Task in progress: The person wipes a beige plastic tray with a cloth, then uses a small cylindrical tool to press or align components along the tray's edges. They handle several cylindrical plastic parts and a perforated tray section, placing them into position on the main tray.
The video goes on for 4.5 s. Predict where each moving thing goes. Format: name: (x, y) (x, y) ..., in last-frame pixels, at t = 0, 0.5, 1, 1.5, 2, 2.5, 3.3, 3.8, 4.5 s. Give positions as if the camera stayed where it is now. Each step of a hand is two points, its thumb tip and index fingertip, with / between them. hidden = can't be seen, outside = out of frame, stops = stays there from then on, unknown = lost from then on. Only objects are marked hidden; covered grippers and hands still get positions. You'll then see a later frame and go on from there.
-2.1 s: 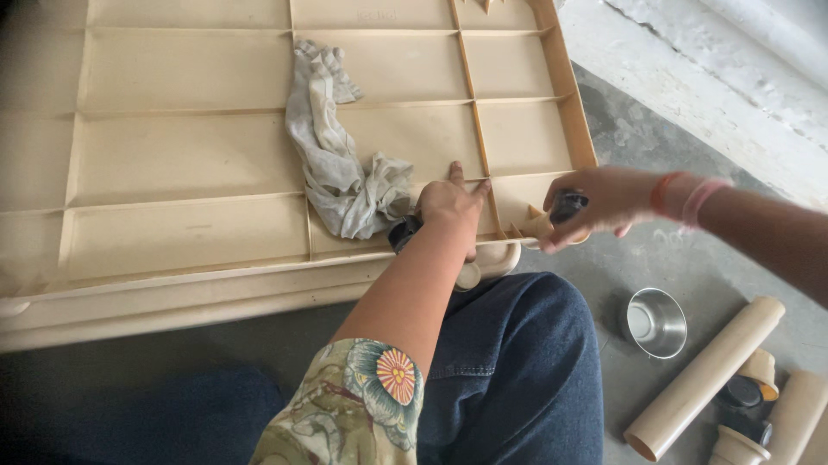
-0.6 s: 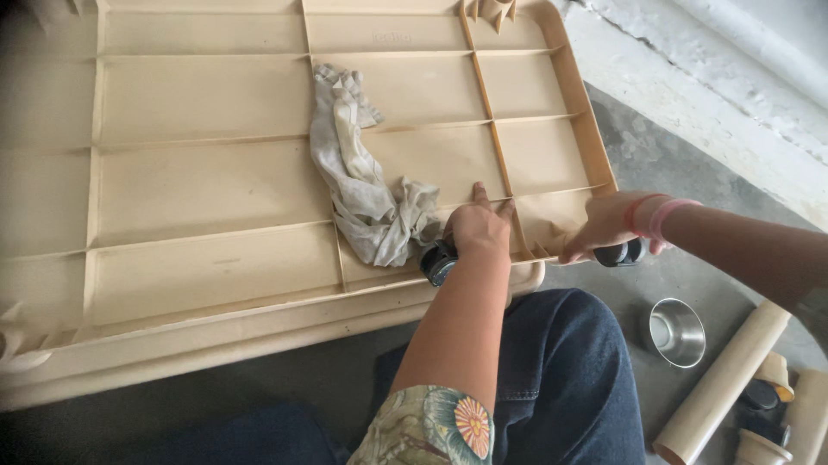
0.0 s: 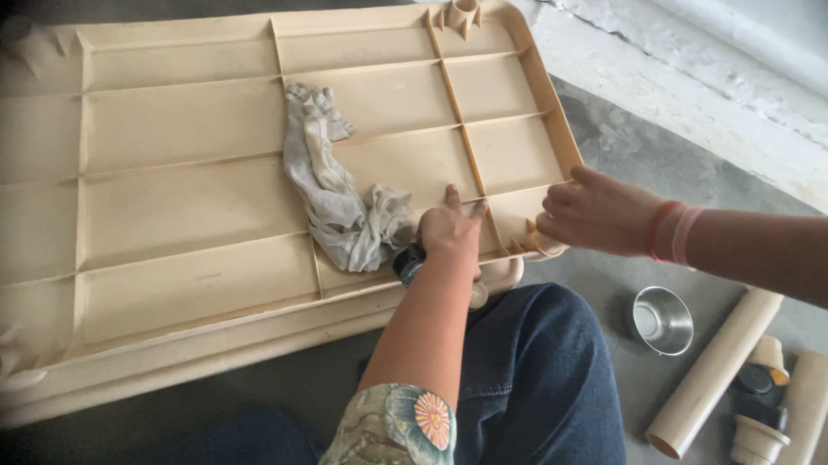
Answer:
solid beige ribbed plastic tray: (292, 155) (292, 155) (292, 155) (292, 155) (292, 155) (287, 142) (294, 142) (170, 74) outside
crumpled grey-white cloth: (333, 196) (333, 196) (333, 196) (333, 196) (333, 196) (333, 196) (338, 174) (247, 134) outside
black caster wheel with beige socket: (410, 264) (510, 299) (657, 350) (657, 427) (643, 420) hidden hidden hidden hidden
black caster wheel with beige socket: (554, 235) (584, 220) (731, 357) (691, 430) (677, 424) hidden hidden hidden hidden
left hand: (468, 284)/(481, 200) (519, 263)/(487, 198) (627, 240)/(645, 277) (675, 352)/(657, 354) (715, 317)/(668, 288) (360, 304)/(372, 211) (331, 249)/(370, 210) (267, 240)/(320, 185) outside
right hand: (570, 230)/(563, 221) (581, 196)/(559, 202) (696, 339)/(667, 298) (670, 397)/(657, 375) (693, 360)/(683, 341) (432, 287)/(423, 258) (404, 276)/(414, 254) (383, 274)/(418, 247) outside

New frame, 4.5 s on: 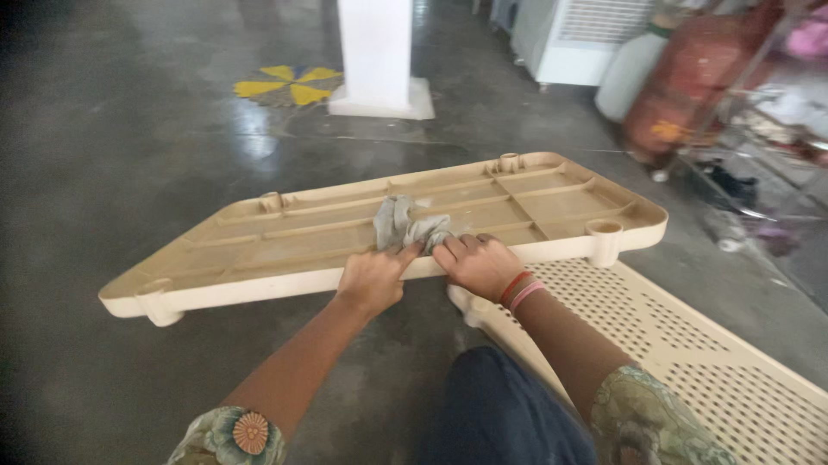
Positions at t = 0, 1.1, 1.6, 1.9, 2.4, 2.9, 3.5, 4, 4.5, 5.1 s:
solid beige ribbed plastic tray: (395, 232) (263, 254) (234, 270) stops
crumpled grey-white cloth: (406, 227) (296, 254) (273, 281) stops
perforated beige plastic tray: (647, 349) (647, 349) (647, 349) (647, 349) (647, 349) (647, 349) (607, 313) (639, 289) (713, 266) (729, 307)
left hand: (398, 280)/(420, 243) (317, 302)/(321, 279) (371, 301)/(349, 254) (397, 281)/(406, 252) (418, 294)/(437, 264) (424, 287)/(436, 260) (422, 277)/(428, 256) (466, 247)/(476, 221) (595, 157)/(575, 147) (527, 182)/(506, 201)
right hand: (450, 280)/(448, 256) (382, 292)/(365, 271) (512, 330)/(527, 285) (558, 406)/(567, 342) (558, 404)/(549, 337) (476, 342)/(502, 291) (503, 359)/(492, 312) (586, 326)/(579, 275) (732, 228)/(733, 195) (710, 167)/(708, 163)

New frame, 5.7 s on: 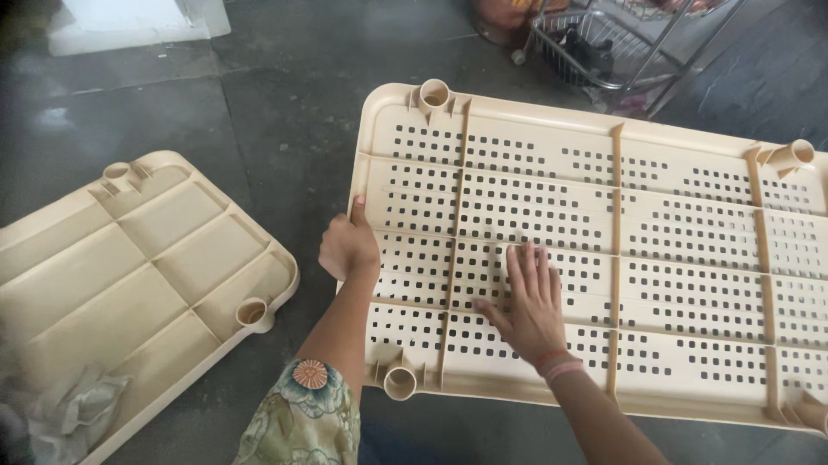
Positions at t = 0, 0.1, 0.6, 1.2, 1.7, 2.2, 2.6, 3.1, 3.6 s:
perforated beige plastic tray: (616, 256) (612, 260) (588, 275) (592, 291) (593, 295) (567, 283) stops
left hand: (360, 196)/(356, 229) (359, 201)/(354, 231) (364, 206)/(357, 233) (383, 223)/(368, 210) (601, 342)/(611, 300) outside outside outside (804, 451)/(797, 402)
right hand: (481, 298)/(513, 246) (484, 314)/(508, 268) (459, 326)/(488, 277) (461, 324)/(493, 280) (617, 350)/(623, 315) outside outside outside outside

